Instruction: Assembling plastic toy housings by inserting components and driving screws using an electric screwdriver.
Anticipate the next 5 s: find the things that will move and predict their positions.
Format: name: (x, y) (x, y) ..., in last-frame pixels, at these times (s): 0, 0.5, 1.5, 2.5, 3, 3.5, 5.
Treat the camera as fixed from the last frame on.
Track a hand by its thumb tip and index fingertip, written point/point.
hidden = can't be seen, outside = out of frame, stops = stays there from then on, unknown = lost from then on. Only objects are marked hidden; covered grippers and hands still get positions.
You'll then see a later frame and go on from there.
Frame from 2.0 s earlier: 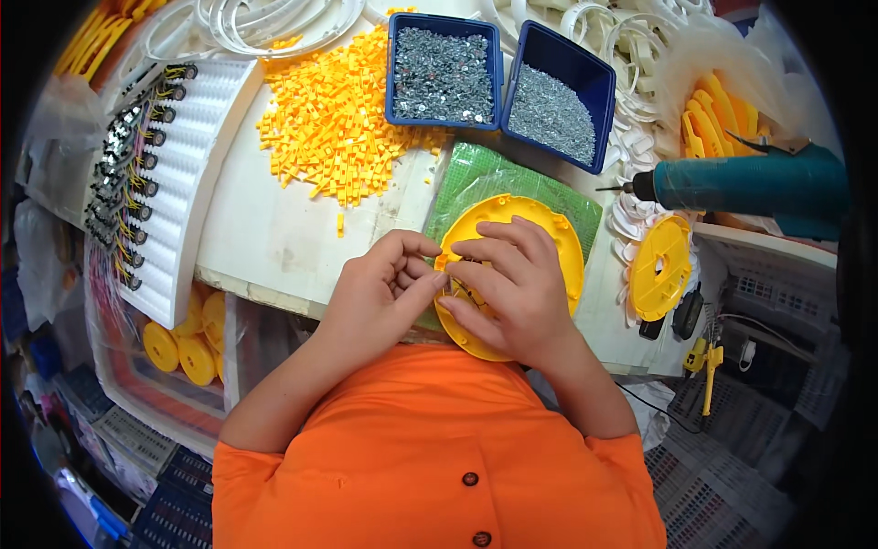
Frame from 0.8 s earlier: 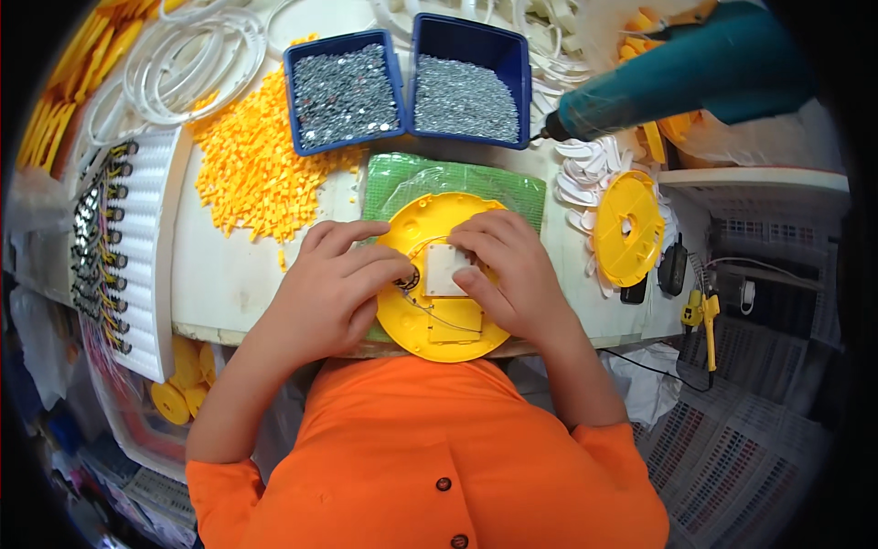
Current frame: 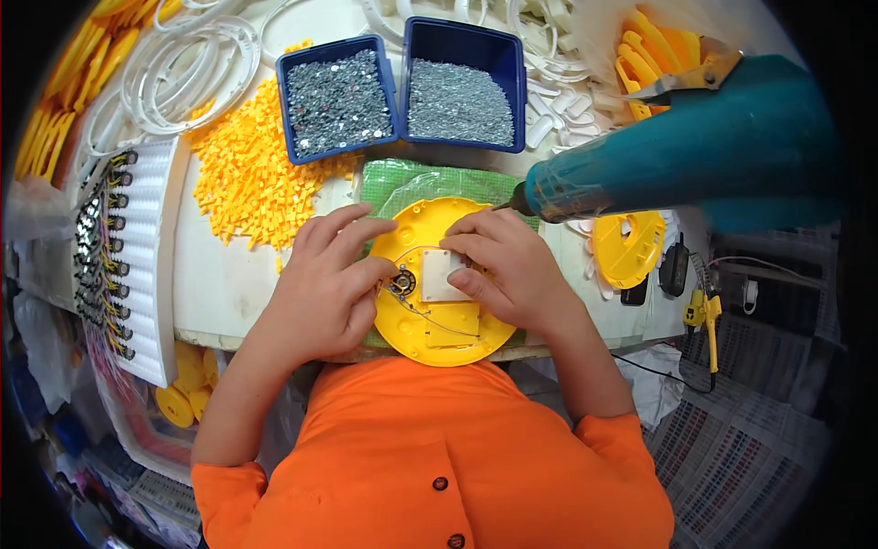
yellow round housing base with battery compartment: (446, 281) (451, 280) (449, 282) (484, 282) stops
yellow round cover with center hole: (627, 233) (627, 233) (627, 233) (495, 287) (364, 302) (366, 298) (382, 292)
white plastic ring: hidden hidden hidden hidden hidden (618, 12) (408, 326)
small white plastic strip: hidden hidden (442, 199) (456, 198) (463, 198) stops
left hand: (366, 290)/(386, 273) (363, 289)/(387, 262) (364, 288)/(377, 260) (477, 332)/(463, 237) (285, 318)/(311, 260) (282, 311)/(311, 251) (318, 328)/(306, 245)
right hand: (455, 274)/(454, 246) (552, 131)/(548, 107) (481, 215)/(475, 195) (464, 397)/(476, 389) (533, 67)/(539, 56) (639, 23)/(636, 22) (488, 285)/(494, 246)

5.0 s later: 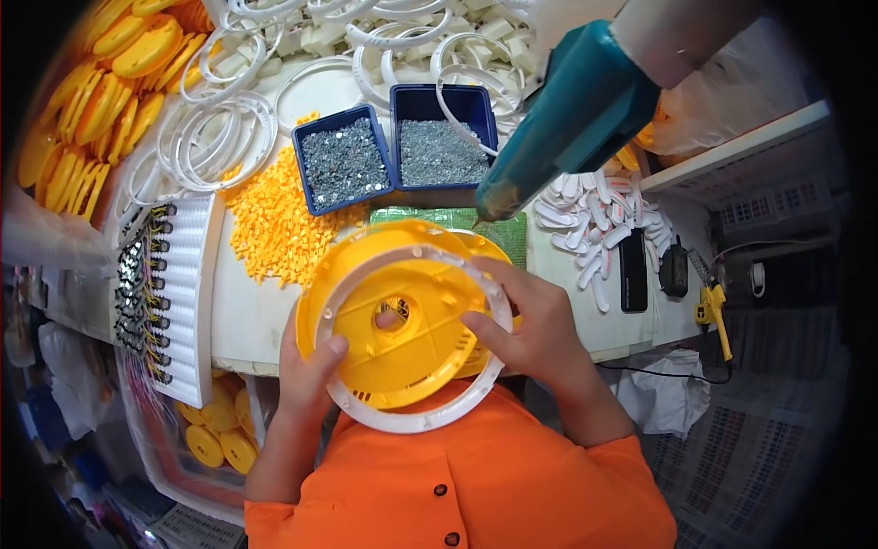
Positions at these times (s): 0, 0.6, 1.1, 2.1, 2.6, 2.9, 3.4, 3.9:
yellow round housing base with battery compartment: (480, 254) (480, 254) (480, 254) (480, 254) (480, 254) (418, 293) (420, 326) (462, 311)
yellow round cover with center hole: (392, 314) (398, 328) (412, 333) (410, 323) (523, 301) (486, 299) (481, 302) (481, 305)
white plastic ring: (414, 339) (405, 335) (413, 339) (405, 323) (484, 324) hidden hidden hidden
left hand: (339, 341)/(329, 280) (259, 342)/(341, 279) (354, 358)/(355, 276) (319, 290)/(337, 283) (362, 275)/(358, 254) (387, 304)/(380, 275) (387, 307)/(395, 275) (435, 304)/(415, 263)
right hand: (479, 300)/(481, 267) (471, 267)/(459, 238) (480, 265)/(473, 244) (482, 283)/(468, 267) (516, 327)/(490, 300) (484, 316)/(487, 283) (469, 321)/(467, 290) (477, 325)/(479, 296)

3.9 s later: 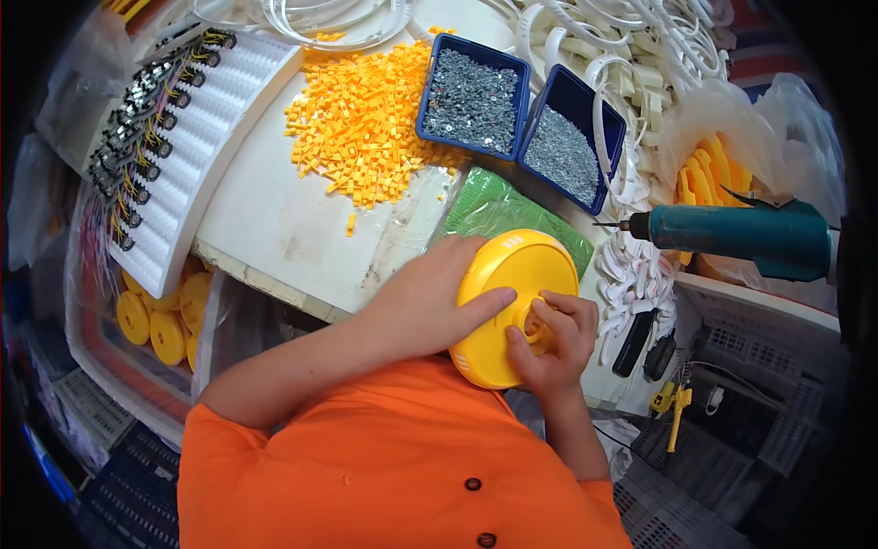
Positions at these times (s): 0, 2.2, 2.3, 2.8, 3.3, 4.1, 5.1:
yellow round housing base with battery compartment: (494, 305) (486, 301) (486, 302) (453, 300) (447, 302) (447, 304) (514, 284)
yellow round cover with center hole: (516, 309) (546, 321) (545, 322) (513, 311) (510, 305) (509, 307) hidden
left hand: (498, 296)/(489, 241) (435, 284)/(418, 292) (435, 288)/(417, 293) (439, 283)/(449, 259) (431, 283)/(450, 255) (431, 282)/(452, 255) (456, 303)/(490, 290)
right hand: (511, 329)/(535, 305) (548, 341)/(576, 310) (547, 341)/(576, 311) (513, 333)/(536, 302) (511, 325)/(529, 297) (507, 325)/(526, 300) (532, 351)/(547, 329)

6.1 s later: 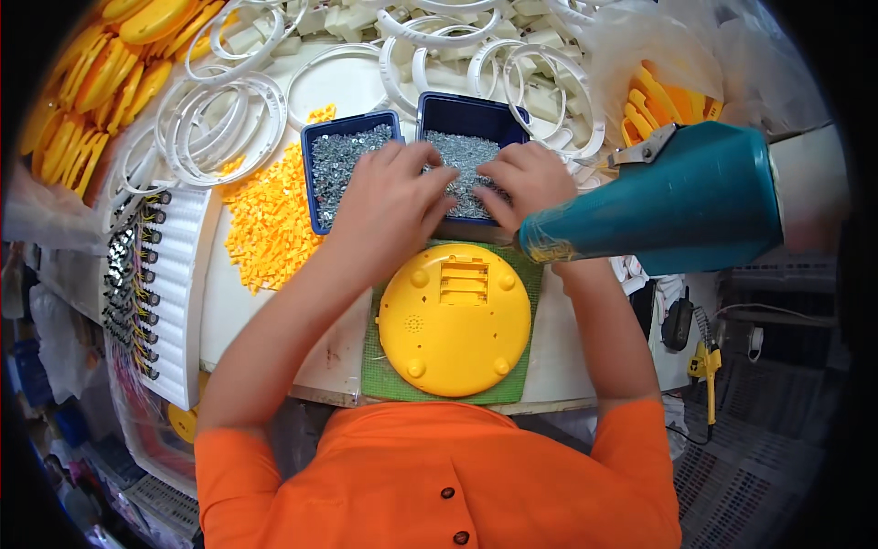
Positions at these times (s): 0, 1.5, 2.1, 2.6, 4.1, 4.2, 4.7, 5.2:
left hand: (446, 202)/(450, 180) (415, 350)/(420, 340) (410, 354)/(419, 340) (441, 223)/(449, 204) (425, 251)/(421, 247) (423, 255)/(419, 247) (440, 185)/(443, 169) (445, 168)/(436, 160)
right hand: (486, 183)/(491, 170) (508, 286)/(515, 279) (518, 251)/(523, 238) (498, 182)/(501, 177) (481, 179)/(486, 174) (483, 179)/(488, 173) (493, 176)/(489, 166) (542, 255)/(544, 250)

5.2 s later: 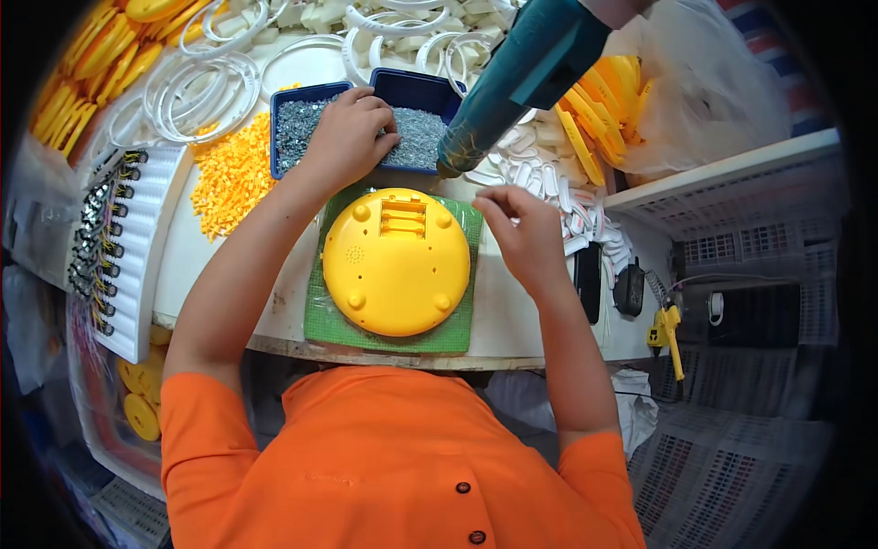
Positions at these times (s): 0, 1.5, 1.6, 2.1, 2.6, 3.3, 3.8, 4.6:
teal electric screwdriver: (521, 69) (521, 69) (521, 69) (521, 69) (521, 69) (521, 69) (521, 69) (542, 153)
left hand: (392, 136)/(385, 130) (328, 252)/(331, 248) (327, 255)/(330, 249) (336, 193)/(349, 168) (401, 136)/(394, 127) (327, 280)/(324, 266) (346, 327)/(354, 315) (356, 334)/(368, 324)
right hand: (480, 203)/(482, 202) (504, 254)/(503, 245) (501, 213)/(499, 202) (429, 136)/(431, 129) (478, 288)/(482, 279) (486, 304)/(489, 293) (422, 130)/(428, 123) (604, 209)/(505, 95)

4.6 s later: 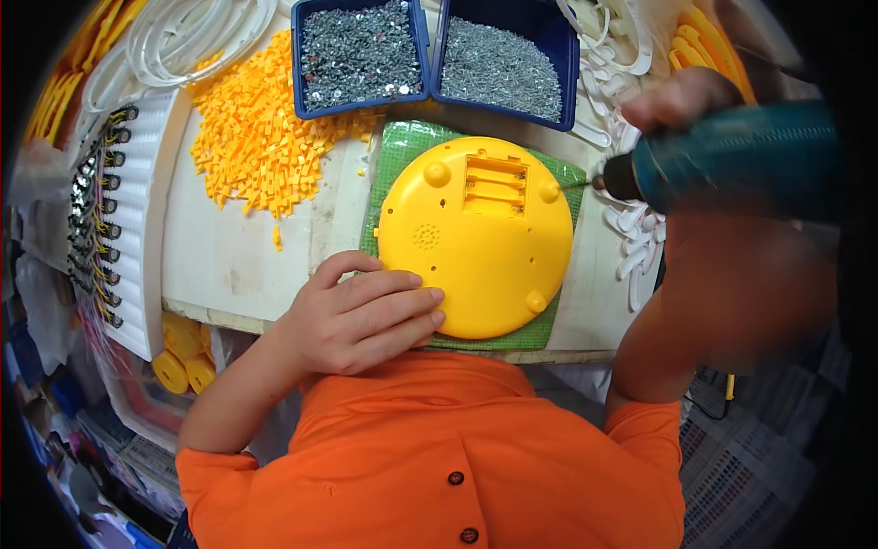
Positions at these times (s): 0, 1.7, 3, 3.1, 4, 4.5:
yellow round housing base with battery compartment: (475, 237) (494, 227) (475, 251) (477, 252) (485, 252) (491, 266)
teal electric screwdriver: (727, 162) (709, 246) (685, 265) (689, 277) (715, 327) (632, 372)
left hand: (414, 323)/(432, 317) (453, 325)/(446, 314) (531, 205)/(518, 164) (534, 208)/(517, 166) (537, 213)/(519, 169) (549, 210)/(526, 173)
right hand: (813, 344)/(746, 82) (735, 347)/(685, 201) (764, 299)/(642, 159) (760, 301)/(636, 165) (713, 338)/(596, 191) (494, 322)/(434, 309)

